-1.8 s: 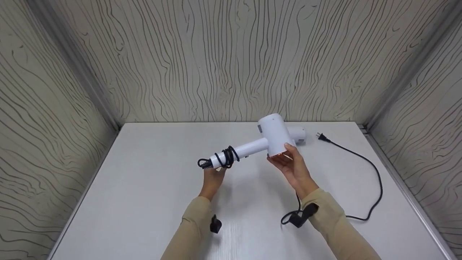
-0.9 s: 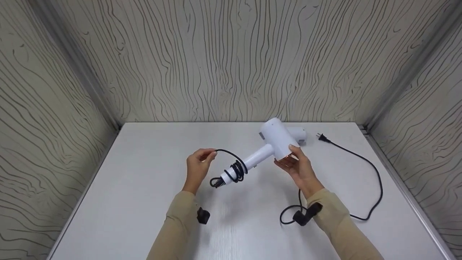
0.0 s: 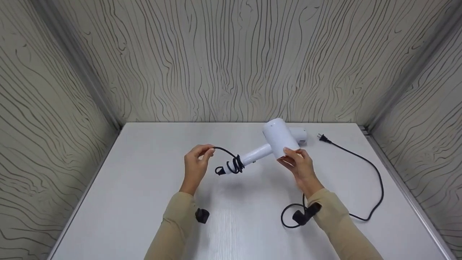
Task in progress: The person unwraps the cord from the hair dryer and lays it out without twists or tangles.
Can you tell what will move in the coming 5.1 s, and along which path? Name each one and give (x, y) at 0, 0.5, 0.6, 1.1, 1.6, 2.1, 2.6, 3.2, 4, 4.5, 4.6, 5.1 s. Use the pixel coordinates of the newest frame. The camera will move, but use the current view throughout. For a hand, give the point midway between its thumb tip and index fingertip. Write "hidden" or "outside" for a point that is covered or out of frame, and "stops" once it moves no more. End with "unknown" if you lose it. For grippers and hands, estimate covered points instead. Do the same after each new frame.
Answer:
white hair dryer with black cord: (273, 144) (279, 141) (280, 140) (284, 138) (290, 137) (290, 138) (288, 138) (287, 141) (286, 142) (284, 144) stops
left hand: (220, 154) (227, 161) (228, 164) (231, 171) (232, 180) (225, 186) (223, 188) (224, 184) (235, 174) (241, 166) stops
right hand: (294, 156) (296, 154) (297, 153) (302, 151) (308, 149) (309, 150) (308, 150) (307, 152) (307, 153) (303, 156) stops

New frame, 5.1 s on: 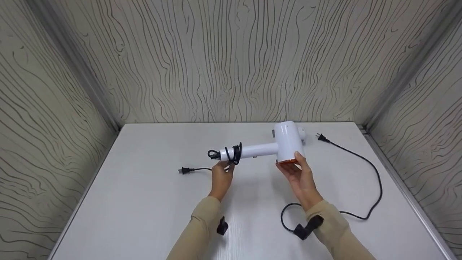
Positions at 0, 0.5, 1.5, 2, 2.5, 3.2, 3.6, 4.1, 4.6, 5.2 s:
white hair dryer with black cord: (281, 146) (282, 148) (277, 156) (280, 155) (282, 153) (290, 147) (294, 145) stops
left hand: (240, 168) (237, 172) (224, 154) (226, 146) (230, 148) (233, 167) (239, 182) (247, 195) (249, 202) (249, 201)
right hand: (300, 157) (302, 159) (297, 165) (299, 165) (299, 166) (306, 163) (310, 161) (315, 156) stops

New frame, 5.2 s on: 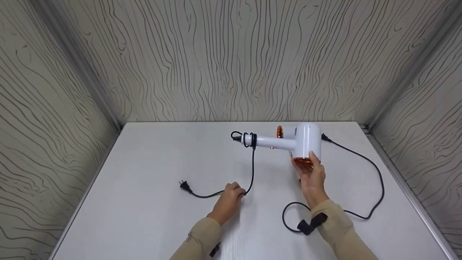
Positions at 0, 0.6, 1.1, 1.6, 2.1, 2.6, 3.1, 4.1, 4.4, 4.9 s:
white hair dryer with black cord: (299, 144) (301, 144) (298, 143) (295, 143) (296, 143) (295, 144) (295, 144) (299, 150) (298, 154) (293, 157)
left hand: (250, 200) (241, 193) (238, 191) (236, 189) (236, 186) (242, 174) (246, 166) (237, 165) (237, 162) (236, 159)
right hand: (316, 156) (318, 157) (316, 156) (314, 155) (313, 156) (314, 156) (314, 157) (320, 161) (320, 162) (315, 166)

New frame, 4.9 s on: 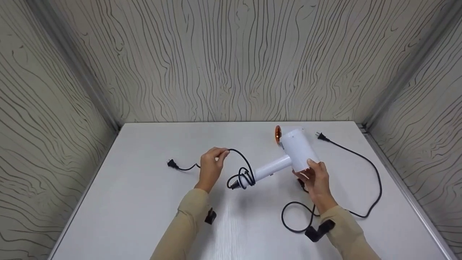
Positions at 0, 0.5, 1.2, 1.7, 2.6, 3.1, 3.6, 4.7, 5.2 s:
white hair dryer with black cord: (292, 156) (288, 155) (302, 147) (306, 145) (311, 141) (310, 142) (310, 142) (307, 144) (305, 144)
left hand: (235, 158) (238, 159) (250, 181) (251, 198) (242, 202) (240, 195) (235, 193) (246, 173) (248, 169)
right hand: (314, 165) (308, 169) (319, 162) (325, 160) (331, 156) (330, 157) (329, 157) (327, 157) (325, 157)

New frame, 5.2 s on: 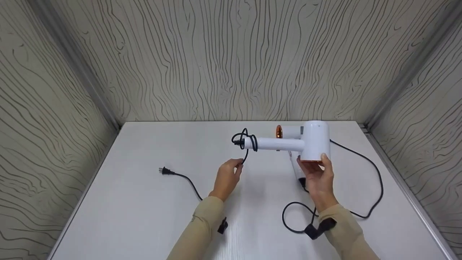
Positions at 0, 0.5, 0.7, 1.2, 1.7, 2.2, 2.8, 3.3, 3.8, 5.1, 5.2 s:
left hand: (249, 169) (245, 167) (244, 166) (238, 163) (238, 162) (242, 166) (249, 179) (252, 198) (254, 207) (241, 198) (239, 197)

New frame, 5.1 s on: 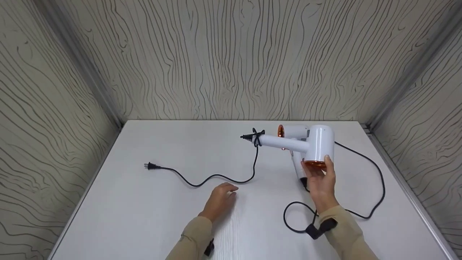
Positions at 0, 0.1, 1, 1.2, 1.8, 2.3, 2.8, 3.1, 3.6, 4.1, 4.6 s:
left hand: (242, 197) (240, 196) (247, 175) (250, 171) (256, 165) (258, 166) (258, 168) (258, 169) (256, 167) (250, 167) (246, 163)

